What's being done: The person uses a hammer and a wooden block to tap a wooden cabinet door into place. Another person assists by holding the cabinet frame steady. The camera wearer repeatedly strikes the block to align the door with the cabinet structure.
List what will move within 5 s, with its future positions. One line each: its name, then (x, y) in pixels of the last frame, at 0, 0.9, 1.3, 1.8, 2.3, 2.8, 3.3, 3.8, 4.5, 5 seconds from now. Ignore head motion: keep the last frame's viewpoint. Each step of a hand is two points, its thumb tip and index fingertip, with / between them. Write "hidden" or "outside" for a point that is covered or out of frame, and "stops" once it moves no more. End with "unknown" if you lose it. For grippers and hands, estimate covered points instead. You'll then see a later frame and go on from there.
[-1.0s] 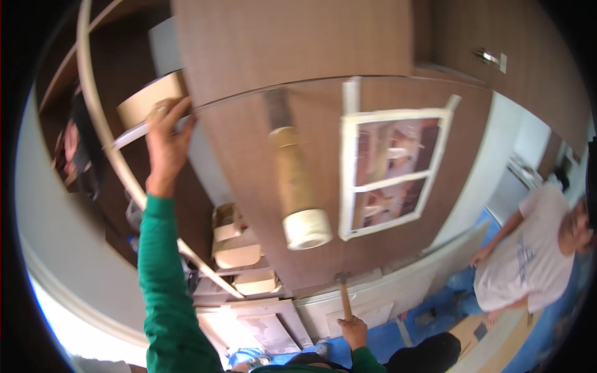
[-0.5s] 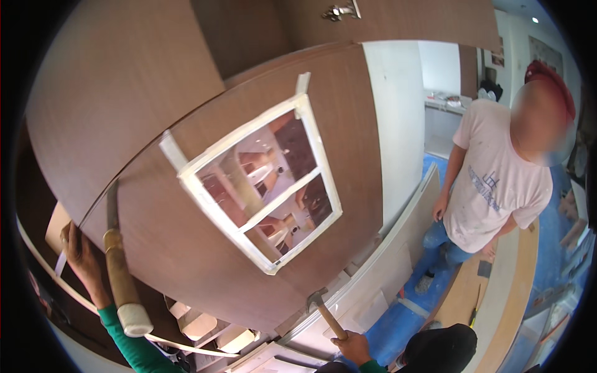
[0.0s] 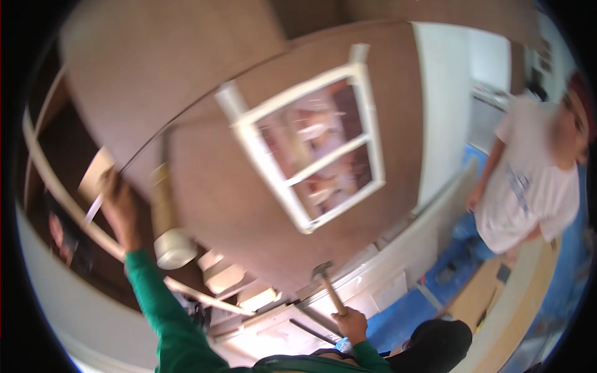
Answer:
claw hammer with wooden handle: (333, 294) (332, 301) (327, 301) (326, 304) (330, 302) (330, 314) (349, 303) (352, 301) (358, 296) (362, 295)
wood-handled chisel with white cap: (166, 200) (166, 200) (166, 200) (166, 200) (199, 213) (240, 274) (306, 305) (337, 301) (346, 288) (348, 291)
brown wooden cabinet door: (168, 61) (168, 61) (168, 61) (168, 61) (168, 61) (168, 61) (168, 61) (168, 61) (31, 195) (37, 216)
left hand: (126, 181)/(115, 167) (135, 174)/(127, 159) (130, 168)/(124, 154) (130, 172)/(123, 159) (213, 184)/(185, 154) (265, 297)/(251, 292) (324, 299)/(322, 299) (290, 86)/(289, 72) unknown
right hand: (332, 316)/(340, 316) (331, 325)/(339, 322) (327, 324)/(337, 323) (326, 326)/(335, 325) (329, 324)/(338, 324) (324, 326)/(334, 325) (325, 320)/(330, 308) (333, 316)/(336, 311) (342, 305)/(343, 304) (345, 309)/(346, 309)

